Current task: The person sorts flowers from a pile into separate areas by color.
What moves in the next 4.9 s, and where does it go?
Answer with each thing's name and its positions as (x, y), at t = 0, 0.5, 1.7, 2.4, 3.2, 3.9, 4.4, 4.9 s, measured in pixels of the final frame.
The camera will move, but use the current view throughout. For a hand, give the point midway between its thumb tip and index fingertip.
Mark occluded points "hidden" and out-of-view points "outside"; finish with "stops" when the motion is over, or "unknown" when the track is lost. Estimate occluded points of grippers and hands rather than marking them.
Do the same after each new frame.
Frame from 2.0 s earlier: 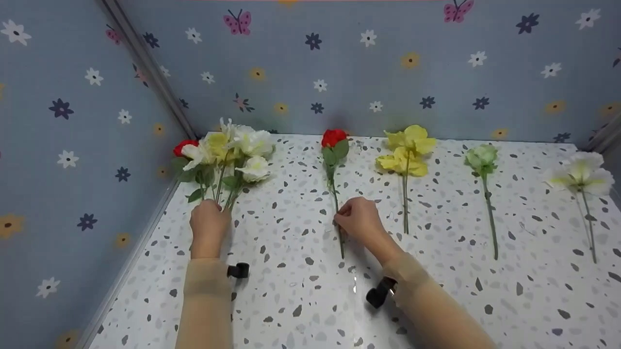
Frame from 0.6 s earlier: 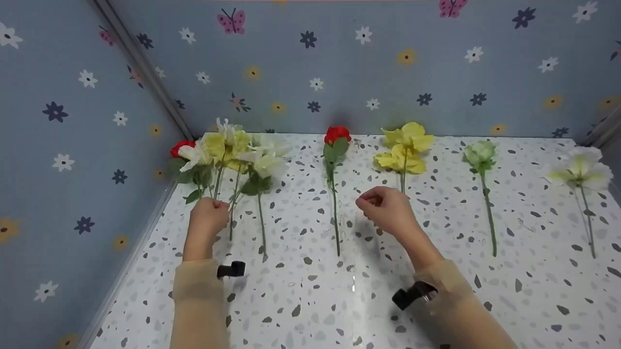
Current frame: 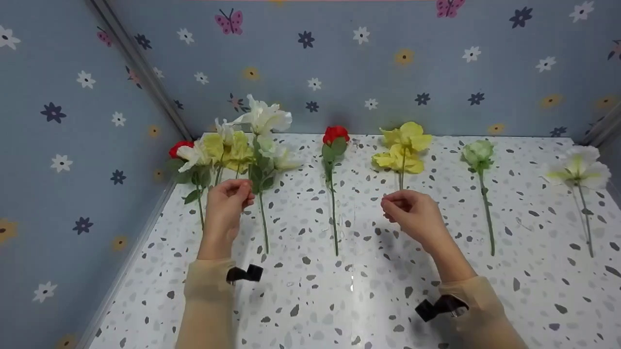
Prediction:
white flower: (254, 145) (343, 159) (390, 165) (478, 141) (584, 186) (588, 193) stops
white flower: (271, 174) (271, 174) (271, 174) (271, 174) (271, 174) (273, 183) (264, 174) (254, 157)
left hand: (246, 179) (327, 201) (363, 229) (280, 194) (230, 209) (226, 211) (224, 207) (238, 195)
right hand: (376, 199) (367, 199) (369, 199) (465, 174) (579, 213) (584, 229) (586, 230) unknown

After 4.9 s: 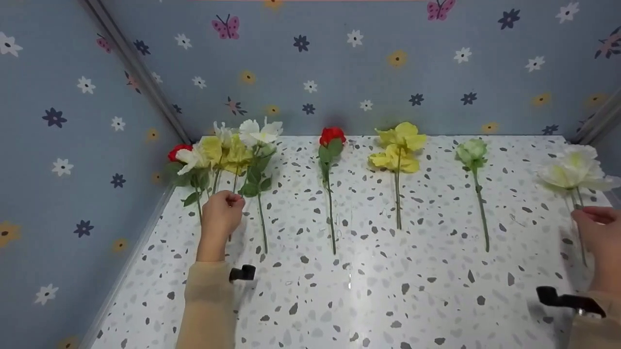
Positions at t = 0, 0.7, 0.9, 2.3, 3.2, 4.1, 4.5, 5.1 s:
white flower: (251, 158) (291, 141) (327, 150) (388, 169) (474, 138) (558, 167) (555, 166) (552, 167)
left hand: (236, 196) (313, 195) (334, 207) (376, 245) unknown

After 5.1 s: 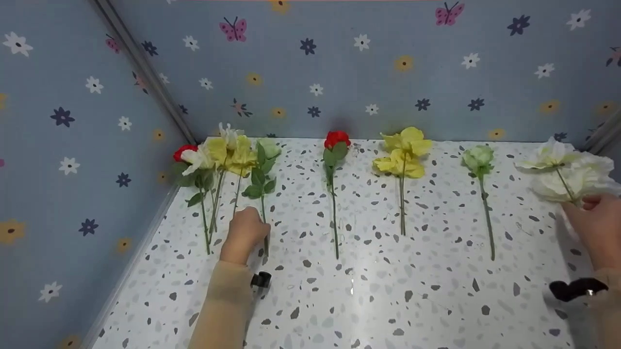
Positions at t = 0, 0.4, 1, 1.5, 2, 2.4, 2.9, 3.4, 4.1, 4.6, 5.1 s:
pale green rose: (262, 184) (262, 181) (294, 144) (351, 154) (374, 166) (383, 168) (381, 171) (391, 168) (484, 160) (498, 179) (491, 180)
left hand: (255, 222) (255, 215) (298, 193) (347, 217) (365, 234) (370, 240) (369, 243) (358, 236) (235, 204) (230, 215) (228, 219)
right hand: (570, 198) (546, 184) (431, 186) (370, 203) (363, 210) (368, 210) (366, 211) (377, 207) (472, 182) (490, 199) (481, 204)

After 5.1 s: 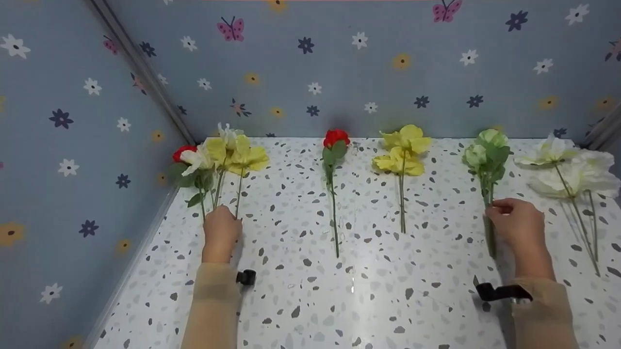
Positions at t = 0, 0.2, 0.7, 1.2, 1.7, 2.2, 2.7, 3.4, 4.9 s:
yellow flower: (241, 176) (240, 177) (241, 177) (236, 141) (285, 129) (353, 150) (381, 159) (389, 159) (413, 147)
left hand: (228, 218) (226, 218) (228, 218) (242, 193) (298, 193) (352, 223) (368, 236) (372, 241) (200, 200)
right hand: (482, 201) (481, 202) (482, 202) (484, 185) (434, 179) (373, 203) (366, 207) (372, 204) (403, 175)

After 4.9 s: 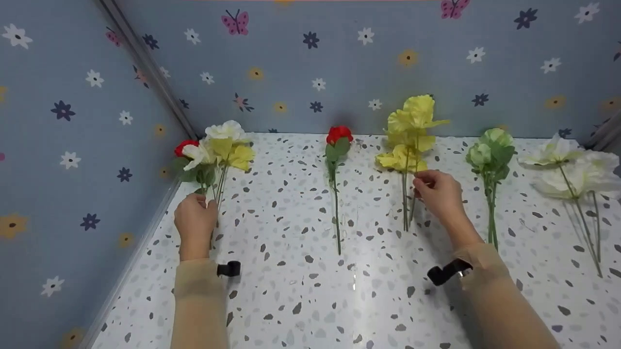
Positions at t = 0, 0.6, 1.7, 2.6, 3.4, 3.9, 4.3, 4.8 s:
yellow flower: (417, 145) (413, 152) (414, 155) stops
yellow flower: (227, 170) (227, 170) (228, 171) (269, 140) (252, 152) (325, 157) (376, 160) (393, 160)
white flower: (227, 150) (227, 150) (230, 150) (263, 113) (244, 144) (248, 165) stops
left hand: (202, 194) (211, 204) (218, 197) (272, 175) (261, 177) (323, 195) (361, 219) (370, 228)
right hand: (406, 173) (403, 178) (403, 182) (409, 182) (408, 191) (389, 196) (368, 202) (371, 203)

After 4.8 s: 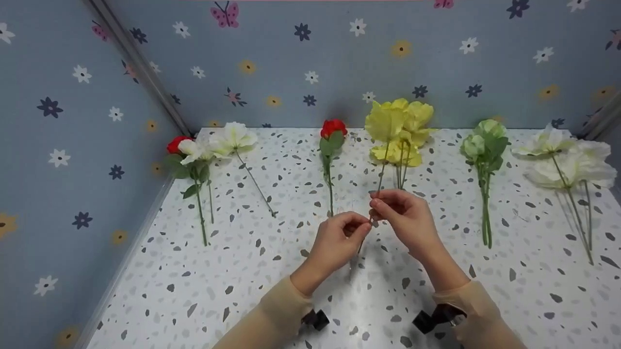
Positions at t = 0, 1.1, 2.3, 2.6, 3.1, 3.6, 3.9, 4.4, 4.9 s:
yellow flower: (386, 152) (396, 123) (424, 156) stops
white flower: (242, 160) (242, 160) (242, 160) (240, 162) (236, 160) (280, 109) (368, 152) (385, 152) (375, 152)
left hand: (364, 221) (342, 212) (256, 197) (257, 202) (247, 190) (301, 182) (356, 217) (371, 238) (374, 242)
right hand: (365, 196) (382, 181) (396, 175) (395, 176) (396, 173) (381, 184) (370, 195) (368, 200) (366, 203)

